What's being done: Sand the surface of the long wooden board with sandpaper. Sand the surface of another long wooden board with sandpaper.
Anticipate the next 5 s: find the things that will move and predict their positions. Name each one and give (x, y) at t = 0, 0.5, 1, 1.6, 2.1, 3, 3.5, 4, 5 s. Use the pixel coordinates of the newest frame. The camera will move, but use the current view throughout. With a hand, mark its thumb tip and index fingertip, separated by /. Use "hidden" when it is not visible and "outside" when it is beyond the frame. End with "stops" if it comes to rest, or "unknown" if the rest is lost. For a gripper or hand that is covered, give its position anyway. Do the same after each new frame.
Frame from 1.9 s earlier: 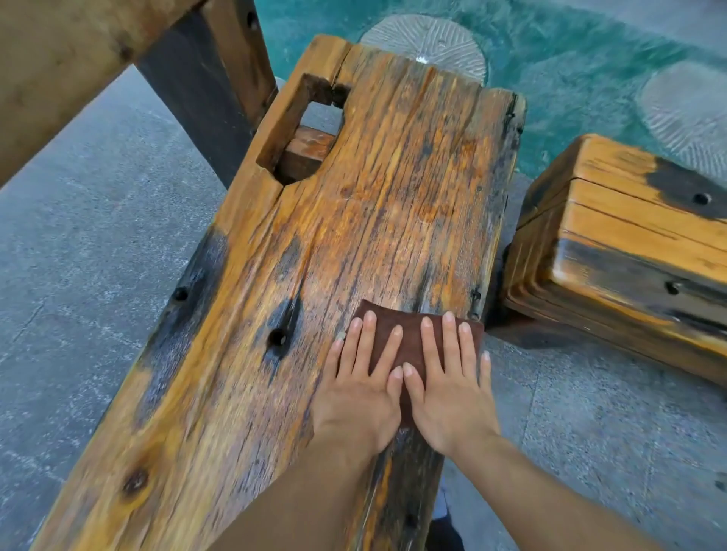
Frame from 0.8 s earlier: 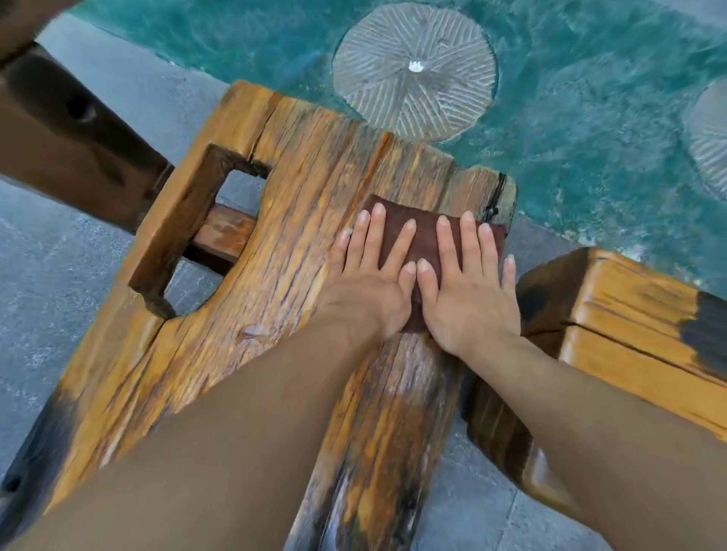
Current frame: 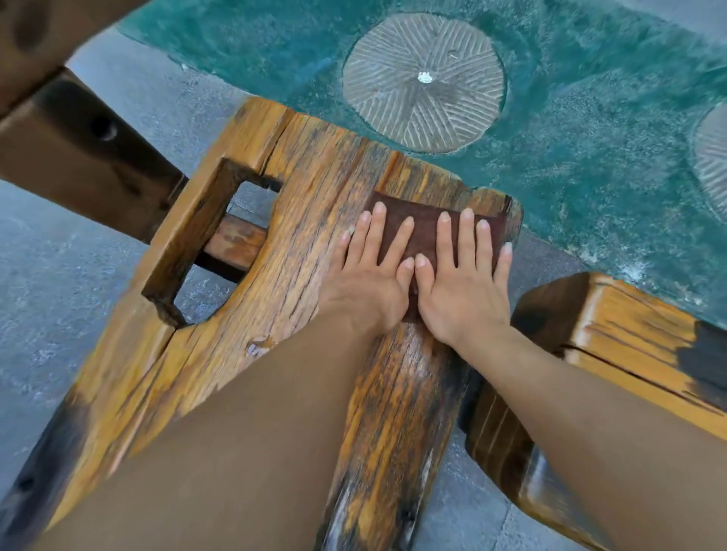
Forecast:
dark brown cloth: (432, 259) (300, 386) (200, 530) (241, 427) (334, 245) (327, 169) (382, 275) hidden hidden
left hand: (408, 253)/(404, 211) (279, 385)/(271, 340) (182, 534)/(153, 495) (232, 428)/(208, 386) (319, 246)/(310, 202) (304, 168)/(293, 131) (368, 286)/(364, 252) unknown
right hand: (425, 256)/(449, 212) (297, 382)/(323, 330) (196, 530)/(223, 465) (234, 437)/(263, 364) (332, 245)/(357, 195) (319, 167)/(337, 121) (397, 290)/(386, 238) unknown

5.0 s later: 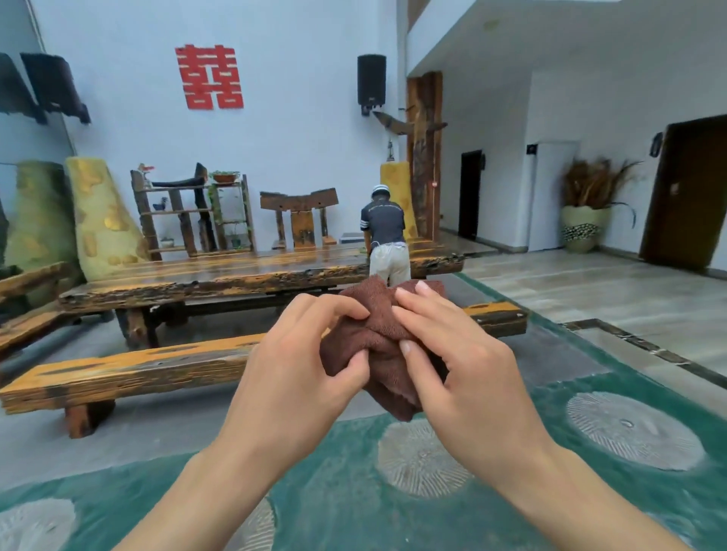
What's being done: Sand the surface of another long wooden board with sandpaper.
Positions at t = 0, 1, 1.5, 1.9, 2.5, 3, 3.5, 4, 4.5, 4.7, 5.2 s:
dark brown cloth: (382, 343) (442, 431) (460, 484) (479, 515) (488, 542) outside outside outside outside outside outside
left hand: (367, 355)/(370, 311) (434, 415)/(440, 402) (466, 466)/(470, 450) (475, 494)/(481, 479) (490, 522)/(503, 514) outside outside outside outside outside outside
right hand: (405, 344)/(391, 306) (451, 427)/(454, 396) (479, 458)/(469, 445) (501, 516)/(500, 491) outside/(528, 550) outside outside outside outside outside outside

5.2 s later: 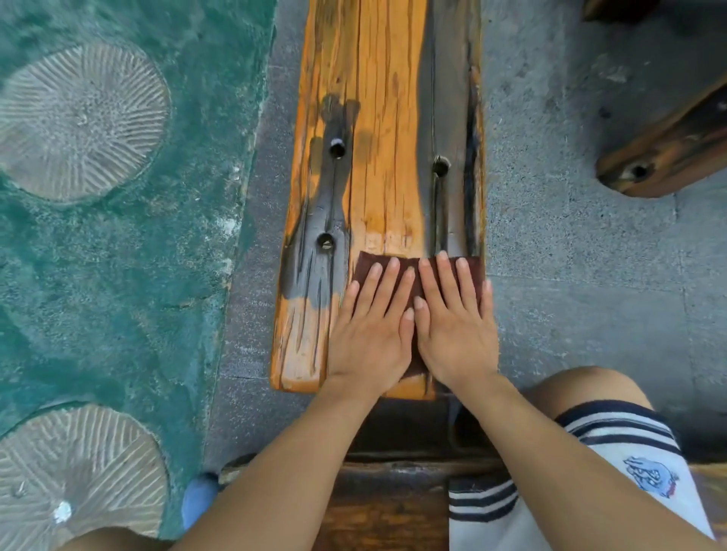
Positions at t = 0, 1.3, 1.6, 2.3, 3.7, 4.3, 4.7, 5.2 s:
dark brown cloth: (416, 309) (341, 361) (345, 305) (361, 176) (435, 130) (432, 105) (386, 158) (366, 221)
left hand: (405, 308)/(400, 266) (329, 370)/(319, 331) (335, 305)/(327, 269) (352, 171)/(339, 135) (426, 120)/(423, 83) (423, 96)/(419, 61) (373, 152)/(365, 111) (356, 226)/(344, 201)
right hand: (424, 298)/(431, 259) (346, 355)/(351, 312) (349, 296)/(352, 253) (366, 162)/(365, 127) (441, 120)/(448, 80) (437, 94)/(445, 58) (389, 148)/(398, 107) (370, 214)/(372, 184)

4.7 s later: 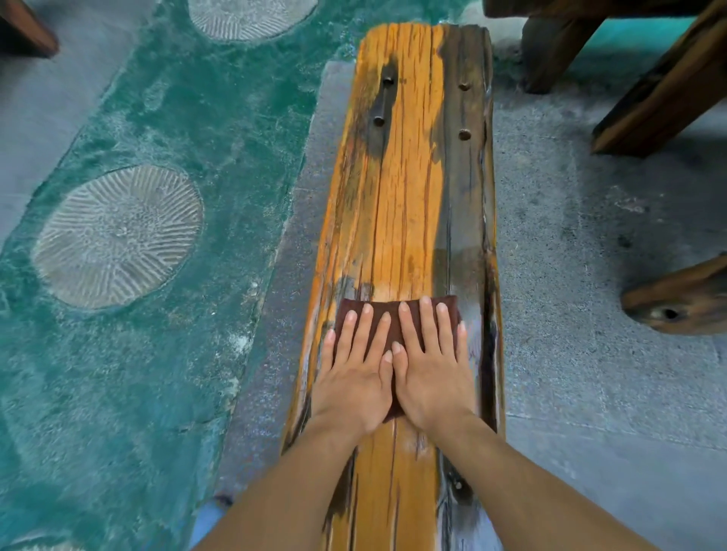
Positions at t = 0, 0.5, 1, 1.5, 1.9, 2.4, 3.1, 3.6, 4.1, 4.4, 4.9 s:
dark brown cloth: (398, 354) (373, 420) (370, 337) (376, 246) (382, 206) (408, 223) (438, 302) (441, 221) (444, 157) (444, 140) (412, 151)
left hand: (383, 347)/(377, 308) (362, 429)/(352, 389) (358, 336)/(349, 298) (364, 240)/(359, 208) (371, 203)/(367, 174) (399, 216)/(391, 187) (431, 304)/(425, 275) (436, 216)/(432, 186) (436, 149)/(432, 123) (437, 128)/(438, 105) (400, 144)/(398, 118)
right hand: (401, 341)/(411, 301) (377, 414)/(383, 371) (375, 325)/(377, 286) (378, 233)/(382, 202) (383, 195)/(388, 168) (414, 215)/(417, 185) (445, 298)/(452, 270) (449, 222)/(457, 192) (448, 151)/(450, 126) (448, 133)/(456, 109) (414, 145)/(423, 118)

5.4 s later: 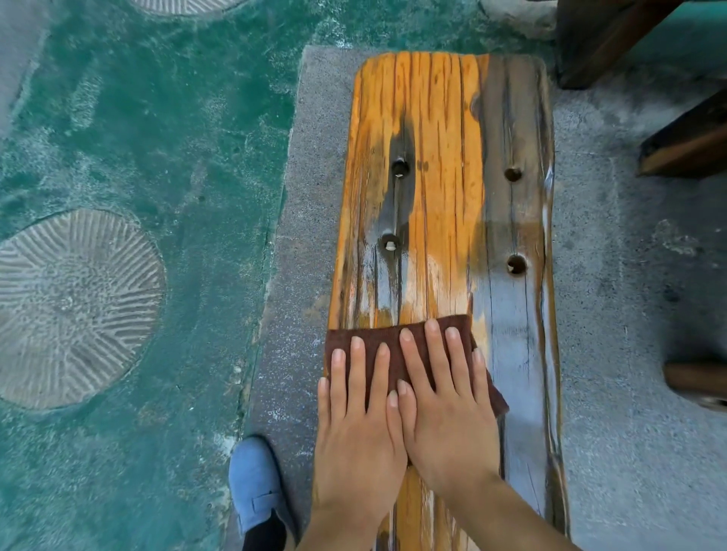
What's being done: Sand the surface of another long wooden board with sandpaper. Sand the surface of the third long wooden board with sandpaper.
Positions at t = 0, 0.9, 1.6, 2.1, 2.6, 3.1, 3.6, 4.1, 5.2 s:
dark brown cloth: (404, 391) (407, 200) (414, 160) (494, 214) (496, 206) (499, 122) (497, 94) (449, 106) hidden
left hand: (391, 391)/(376, 351) (394, 190)/(386, 150) (405, 151)/(392, 117) (489, 203)/(483, 160) (491, 192)/(487, 149) (493, 108)/(487, 72) (496, 74)/(486, 45) (437, 93)/(433, 60) unknown
right hand: (408, 385)/(413, 335) (412, 186)/(418, 145) (419, 144)/(419, 107) (502, 210)/(519, 167) (504, 198)/(518, 156) (511, 106)/(515, 71) (506, 76)/(512, 44) (451, 97)/(463, 61) unknown

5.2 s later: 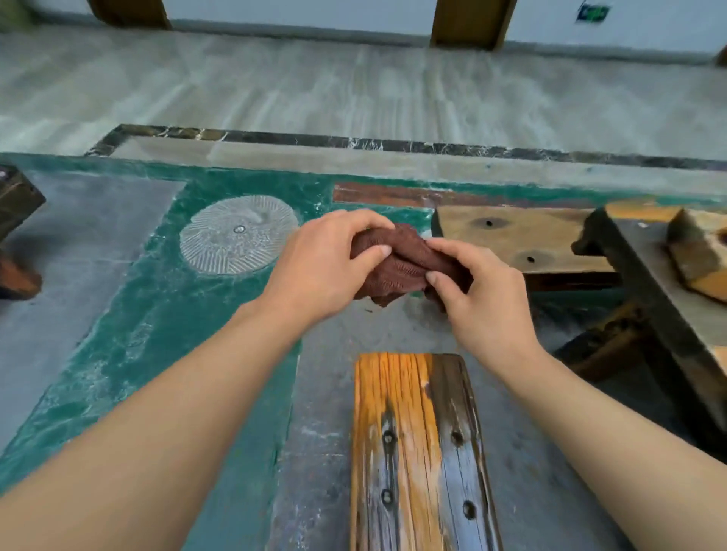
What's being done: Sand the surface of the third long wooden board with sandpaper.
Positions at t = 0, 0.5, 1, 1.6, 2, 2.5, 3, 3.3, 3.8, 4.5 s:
dark brown cloth: (404, 264) outside hidden outside outside outside (497, 77) (484, 122) (450, 177) (461, 228)
right hand: (432, 274)/(424, 239) outside unknown

